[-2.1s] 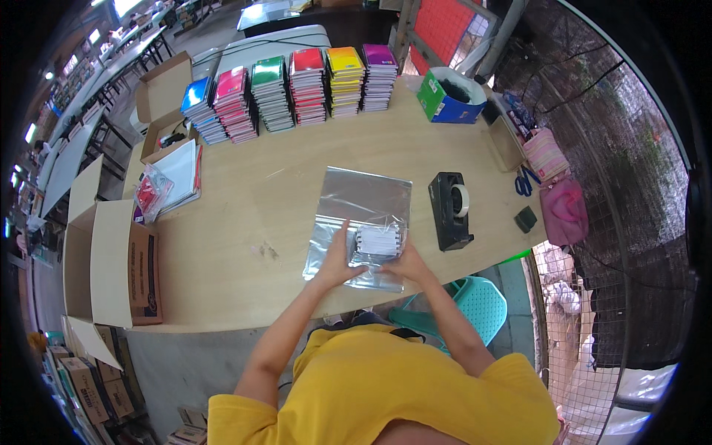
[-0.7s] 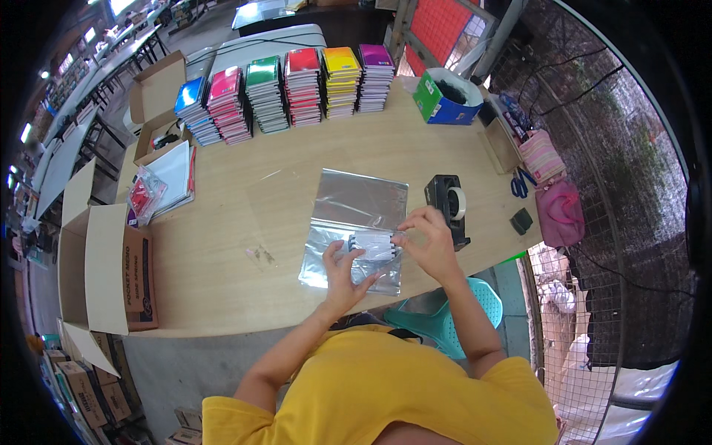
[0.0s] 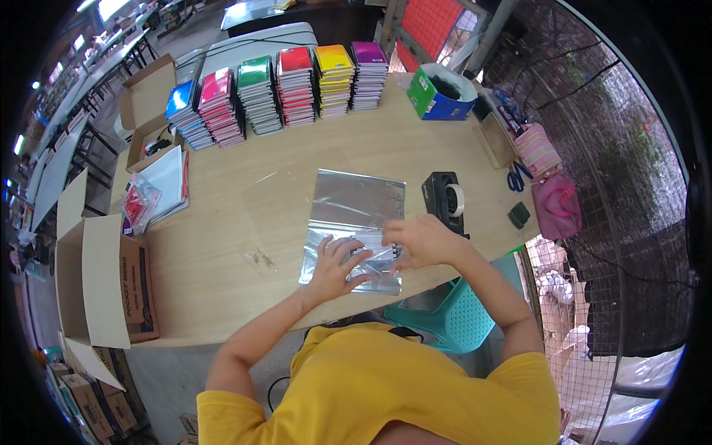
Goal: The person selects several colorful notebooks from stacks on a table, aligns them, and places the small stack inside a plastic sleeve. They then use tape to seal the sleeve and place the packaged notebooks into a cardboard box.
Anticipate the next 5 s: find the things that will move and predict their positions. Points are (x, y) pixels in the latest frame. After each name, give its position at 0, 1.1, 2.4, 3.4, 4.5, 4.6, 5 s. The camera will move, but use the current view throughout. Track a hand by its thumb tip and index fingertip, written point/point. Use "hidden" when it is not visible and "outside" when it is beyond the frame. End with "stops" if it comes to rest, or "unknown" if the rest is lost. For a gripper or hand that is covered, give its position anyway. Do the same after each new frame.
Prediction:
strip of clear tape: hidden hidden hidden hidden (462, 234) (460, 250) (407, 260)
left hand: (367, 277)/(369, 254) (353, 287)/(383, 263) (376, 252)/(368, 248) (372, 244)/(366, 223) (370, 249)/(371, 245) (371, 250)/(371, 246) (375, 252)/(371, 252)
right hand: (397, 261)/(391, 240) (397, 248)/(393, 245) (393, 223)/(398, 196) (376, 238)/(378, 222) (463, 235)/(464, 239) (461, 249)/(460, 251) (410, 251)/(409, 258)

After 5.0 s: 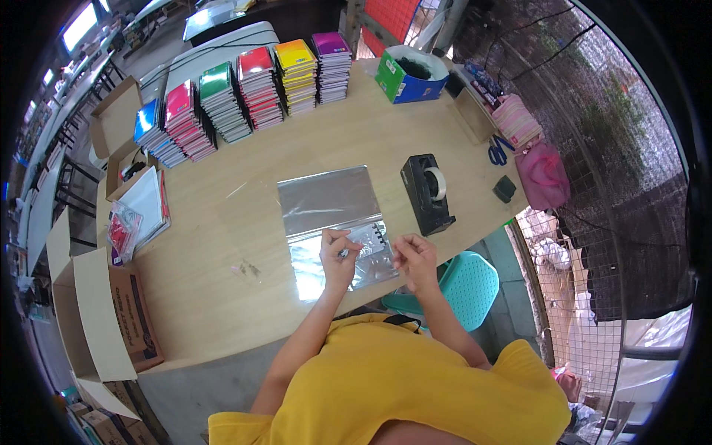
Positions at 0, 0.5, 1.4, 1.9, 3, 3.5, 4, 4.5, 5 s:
plastic-wrapped notebook pack with purple cover: (362, 240) (363, 245) (363, 242) (309, 282) (114, 354) (104, 348) (94, 341) stops
strip of clear tape: (395, 251) (373, 251) hidden hidden hidden hidden hidden hidden hidden
left hand: (361, 247)/(357, 248) (361, 257)/(358, 238) (365, 262)/(364, 226) (305, 311)/(243, 266) (138, 376)/(126, 374) (110, 390)/(100, 385) (120, 222)/(103, 212) (148, 118)/(142, 126) (148, 131)/(139, 131)
right hand: (397, 241)/(396, 249) (371, 249)/(377, 262) (383, 250)/(384, 253) (335, 254)/(312, 258) (119, 352)/(119, 338) unknown

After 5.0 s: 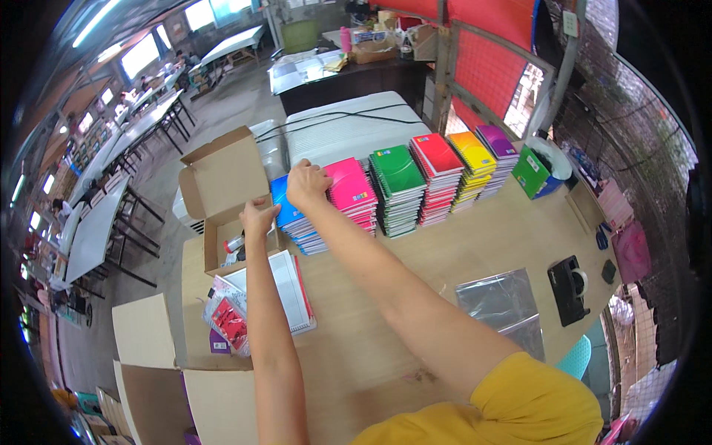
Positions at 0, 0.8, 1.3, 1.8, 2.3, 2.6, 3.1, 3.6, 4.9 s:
bunch of colorful spiral notebooks with blue cover: (288, 200) (325, 225) (339, 239) (362, 259) (356, 274) (394, 289) (401, 264) (429, 285) (380, 285)
left hand: (279, 207)/(261, 202) (315, 224)/(316, 217) (325, 235)/(329, 229) (344, 265)/(360, 253) (342, 283)/(354, 269) (368, 281)/(388, 271) (389, 270)/(396, 260) (401, 278)/(417, 268) (379, 286)/(381, 275)
right hand: (296, 178)/(308, 165) (383, 179)/(398, 162) (400, 155)/(393, 139) (386, 208)/(360, 189) (385, 203)/(373, 199) (404, 252)/(386, 258) (463, 173)/(454, 163) (442, 256)/(434, 260) (379, 206)/(362, 194)

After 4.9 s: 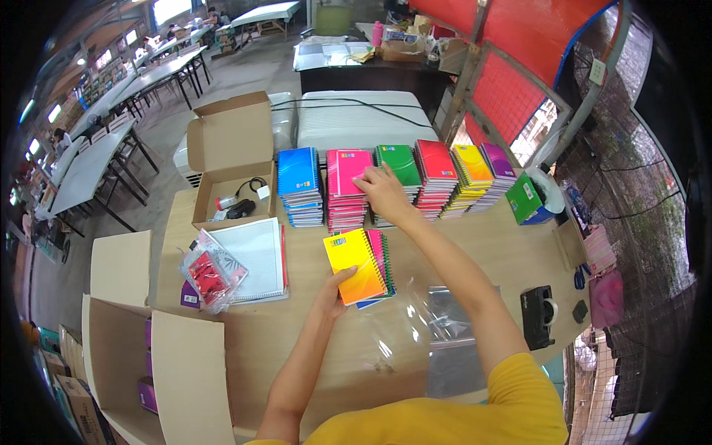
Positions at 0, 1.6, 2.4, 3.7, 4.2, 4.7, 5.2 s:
bunch of colorful spiral notebooks with blue cover: (357, 267) (411, 279) (437, 319) (474, 332) (479, 334) (482, 334) (474, 338)
left hand: (356, 268)/(359, 258) (400, 282)/(404, 275) (413, 317)/(425, 311) (486, 345)/(467, 313) (489, 344)/(467, 317) (492, 357)/(464, 319) (482, 356)/(461, 328)
right hand: (371, 193)/(358, 179) (508, 164)/(513, 163) (457, 329)/(466, 296) (483, 335)/(486, 305) (487, 344)/(495, 312) (487, 337)/(491, 314) (477, 355)/(479, 321)

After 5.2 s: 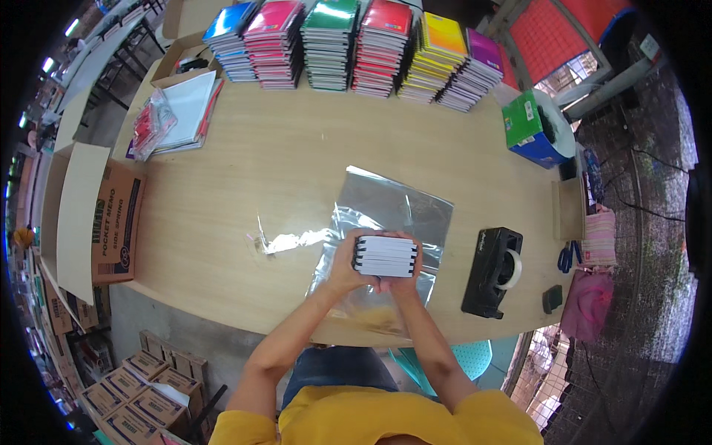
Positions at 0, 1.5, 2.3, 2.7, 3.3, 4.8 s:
bunch of colorful spiral notebooks with blue cover: (385, 256) (390, 263) (249, 244) (246, 243) (248, 243) (231, 245)
clear plastic wrapping sheet: (295, 222) (274, 207) (219, 247) (210, 250) (209, 248) (221, 234)
left hand: (389, 286)/(372, 235) (288, 224)/(297, 201) (241, 304)/(227, 273) (238, 311)/(227, 280) (238, 312)/(230, 283) (257, 296)/(247, 265)
right hand: (378, 280)/(401, 237) (368, 264)/(376, 240) (224, 250)/(239, 218) (220, 246)/(240, 221) (222, 246)/(242, 220) (293, 237)/(300, 240)

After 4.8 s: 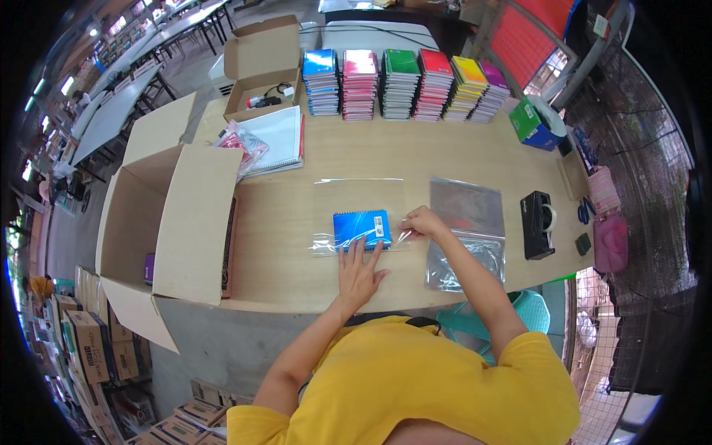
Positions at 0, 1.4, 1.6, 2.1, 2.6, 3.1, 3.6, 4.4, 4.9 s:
strip of clear tape: hidden hidden hidden hidden hidden hidden (550, 232) (525, 261) (361, 229)
left hand: (386, 270)/(381, 241) (383, 265)/(377, 239) (384, 265)/(375, 239) (379, 254)/(368, 230) (364, 273)/(360, 245) (356, 257)/(364, 231) (351, 265)/(371, 237) (351, 270)/(371, 238) (355, 267)/(376, 239)
right hand: (400, 223)/(404, 226) (367, 225)/(363, 223) (365, 233)/(360, 229) (364, 236)/(362, 231) (366, 246)/(364, 232) (381, 247)/(380, 226) (544, 232)/(547, 230) (527, 255)/(525, 255) (358, 238)/(367, 234)

